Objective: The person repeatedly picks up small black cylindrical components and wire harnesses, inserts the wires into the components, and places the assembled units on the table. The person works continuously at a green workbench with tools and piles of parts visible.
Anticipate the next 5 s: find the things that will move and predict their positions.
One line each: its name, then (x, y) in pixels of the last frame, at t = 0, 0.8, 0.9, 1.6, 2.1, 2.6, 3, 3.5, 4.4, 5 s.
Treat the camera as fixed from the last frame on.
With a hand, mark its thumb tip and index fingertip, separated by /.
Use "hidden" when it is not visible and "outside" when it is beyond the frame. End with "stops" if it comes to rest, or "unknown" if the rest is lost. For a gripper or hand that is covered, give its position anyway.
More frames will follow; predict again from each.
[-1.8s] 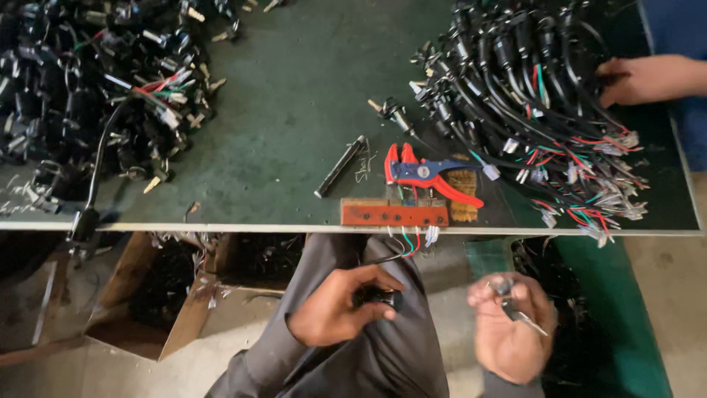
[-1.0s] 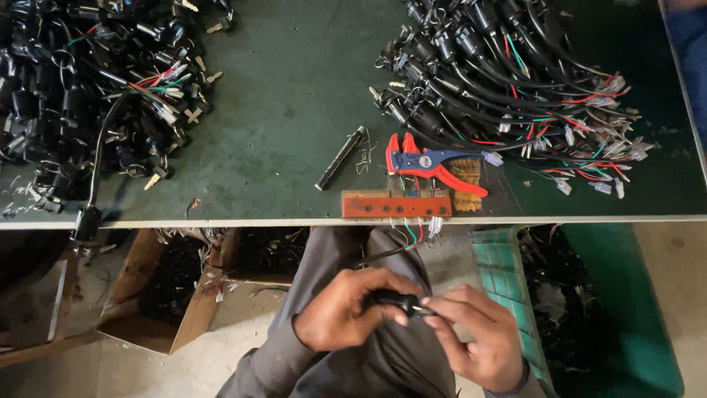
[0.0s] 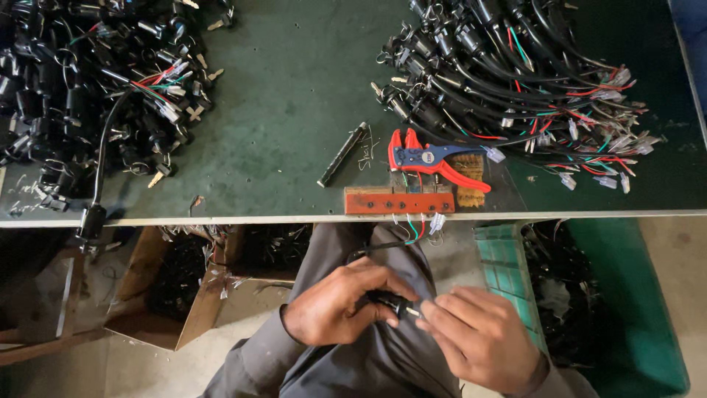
black ignition switch with wire harness: (387, 301) (381, 301) (387, 305) (385, 347) (132, 326) hidden hidden hidden hidden hidden
black-headed keys on a ring: (418, 314) (446, 343) (434, 326) (409, 344) hidden hidden hidden hidden hidden hidden
black ignition switch with wire harness: (95, 213) (95, 213) (95, 213) (95, 213) (95, 213) (80, 210) (183, 249) (348, 330) (361, 298) (370, 299)
black-headed keys on a ring: (88, 249) (88, 249) (88, 249) (88, 249) (88, 249) hidden hidden hidden (359, 283) (374, 291)
left hand: (381, 317)/(412, 299) (369, 311)/(395, 290) (371, 315)/(403, 296) (386, 373)/(390, 329) (144, 336)/(125, 313) (85, 210)/(55, 197) (238, 264)/(233, 254) (345, 342)/(339, 300) (394, 289)/(391, 285) (401, 295)/(406, 280)
right hand: (428, 332)/(425, 310) (459, 354)/(468, 339) (447, 341)/(451, 325) (442, 298)/(424, 307) (441, 306)/(434, 315) (428, 319)/(426, 325) (427, 305)/(426, 303) (510, 289)/(478, 283) (421, 304)/(418, 292) (414, 325)/(414, 307)

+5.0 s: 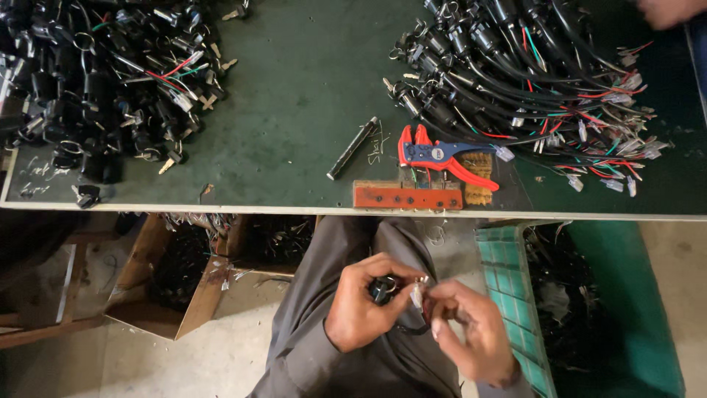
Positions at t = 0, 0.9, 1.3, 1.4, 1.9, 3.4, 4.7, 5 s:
black ignition switch with wire harness: (383, 292) (380, 236) (379, 231) (378, 228) (399, 216) (390, 224) (414, 273) (422, 277)
black-headed keys on a ring: (388, 284) (374, 227) (375, 223) (372, 222) (395, 210) (387, 219) (436, 273) (442, 281)
left hand: (413, 289)/(419, 275) (406, 225)/(406, 226) (401, 215)/(400, 219) (400, 213)/(400, 216) (424, 201)/(416, 198) (413, 210)/(414, 224) (419, 302)/(427, 273) (419, 298)/(429, 273)
right hand: (425, 319)/(426, 302) (422, 225)/(428, 224) (417, 215)/(423, 216) (416, 212)/(422, 212) (434, 218)/(439, 210) (441, 214)/(439, 219) (445, 278)/(432, 266) (440, 294)/(443, 283)

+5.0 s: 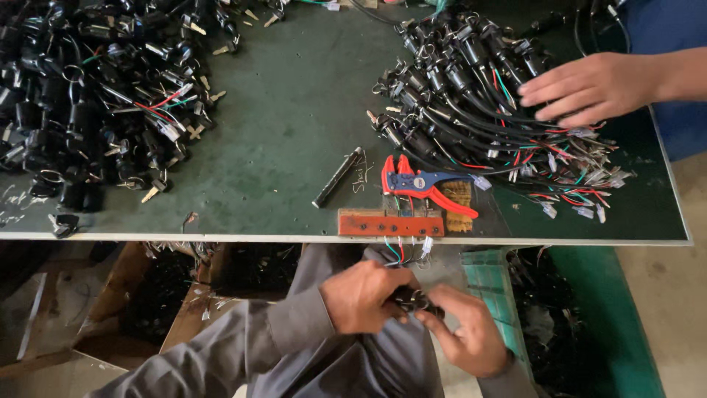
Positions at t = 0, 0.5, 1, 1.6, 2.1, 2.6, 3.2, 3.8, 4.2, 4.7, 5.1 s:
black ignition switch with wire harness: (402, 298) (395, 291) (396, 282) (404, 287) (407, 287) (419, 304) hidden hidden hidden hidden hidden
black-headed keys on a ring: (422, 302) (421, 294) (436, 291) (452, 298) (452, 300) hidden hidden hidden hidden hidden hidden
black ignition switch with wire harness: hidden hidden hidden hidden hidden hidden hidden hidden (230, 145) (347, 296) (385, 298)
black-headed keys on a ring: hidden hidden hidden hidden hidden hidden hidden hidden hidden (338, 282) (395, 287)
left hand: (401, 320)/(410, 295) (406, 315)/(410, 281) (397, 295)/(413, 268) (404, 301)/(420, 271) (404, 301)/(420, 271) (401, 317)/(418, 286) (366, 269)/(378, 245) (193, 52)/(174, 34) (223, 133)/(220, 120) (360, 309)/(362, 286) (428, 296)/(431, 286)
right hand: (421, 315)/(423, 305) (425, 296)/(428, 286) (449, 294)/(454, 284) (454, 295)/(460, 287) (458, 298)/(462, 289) (424, 310)/(425, 307) (551, 126)/(554, 106) (451, 291)/(445, 283) (438, 305)/(432, 297) (439, 299)/(423, 302) (425, 328)/(419, 337)

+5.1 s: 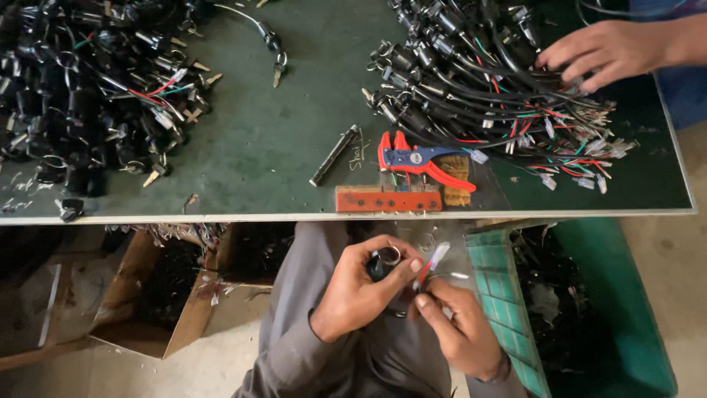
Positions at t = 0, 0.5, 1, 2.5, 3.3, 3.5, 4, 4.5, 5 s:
black ignition switch with wire harness: (379, 269) (361, 274) (370, 267) (356, 230) (358, 221) (358, 226) (369, 229) stops
black-headed keys on a ring: (388, 256) (364, 263) (375, 255) (352, 223) (356, 217) (357, 221) (366, 223) stops
left hand: (420, 264)/(423, 255) (393, 261)/(391, 262) (397, 265)/(402, 255) (382, 221)/(383, 223) (381, 215)/(383, 219) (382, 216)/(383, 221) (389, 216)/(395, 227) stops
right hand: (419, 298)/(414, 307) (429, 277)/(415, 265) (420, 273)/(416, 267) (394, 221)/(398, 224) (410, 217)/(407, 208) (411, 214)/(426, 209) (414, 218)/(417, 215) (410, 218)/(415, 218) (418, 215)/(423, 229)

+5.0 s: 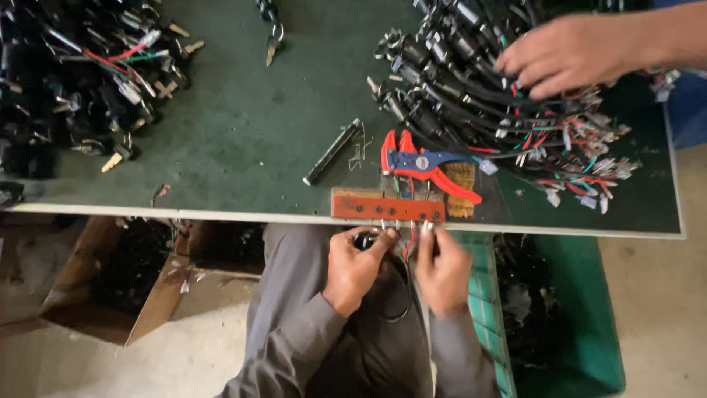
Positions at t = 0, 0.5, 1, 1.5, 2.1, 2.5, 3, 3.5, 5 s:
black ignition switch with wire harness: (367, 242) (368, 242) (367, 243) (367, 244) (366, 243) (366, 241) (397, 292) (403, 322) (388, 307)
black-headed keys on a ring: (365, 237) (366, 237) (366, 238) (366, 239) (365, 237) (364, 236) (392, 277) (420, 320) (450, 300)
left hand: (392, 232)/(393, 245) (393, 232)/(393, 242) (393, 233)/(393, 245) (392, 233)/(393, 244) (393, 232)/(393, 242) (391, 231)/(393, 243) (422, 333)/(433, 293) (387, 336)/(400, 309) (397, 322)/(413, 295)
right hand: (423, 233)/(426, 247) (428, 232)/(417, 244) (427, 234)/(422, 246) (428, 234)/(416, 245) (421, 232)/(413, 241) (409, 242)/(398, 248) (398, 236)/(392, 239) (419, 335)/(419, 321) (448, 310)/(452, 295)

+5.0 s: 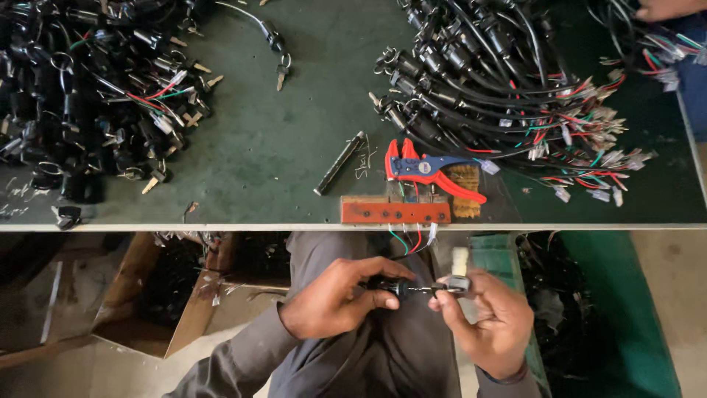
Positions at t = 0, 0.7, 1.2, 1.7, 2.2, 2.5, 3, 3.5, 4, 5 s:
black ignition switch with wire harness: (387, 289) (389, 300) (395, 315) (403, 321) (401, 324) (403, 322) (403, 324) (402, 309) (406, 304) (402, 312)
black-headed keys on a ring: (450, 285) (427, 297) (428, 312) (438, 318) (436, 321) (439, 319) (436, 323) (429, 312) (438, 301) (441, 320)
left hand: (395, 301)/(410, 277) (407, 318)/(417, 288) (410, 335)/(416, 300) (416, 344)/(423, 310) (417, 345)/(425, 312) (417, 345)/(426, 312) (413, 344)/(421, 309) (414, 328)/(417, 297) (412, 322)/(415, 293) (413, 335)/(415, 302)
right hand: (448, 295)/(451, 281) (443, 261)/(432, 251) (406, 234)/(410, 232) (394, 232)/(393, 232) (397, 232)/(399, 236) (389, 229)/(393, 233) (424, 235)/(417, 233) (423, 312)/(429, 301) (429, 308)/(432, 292) (449, 335)/(449, 313)

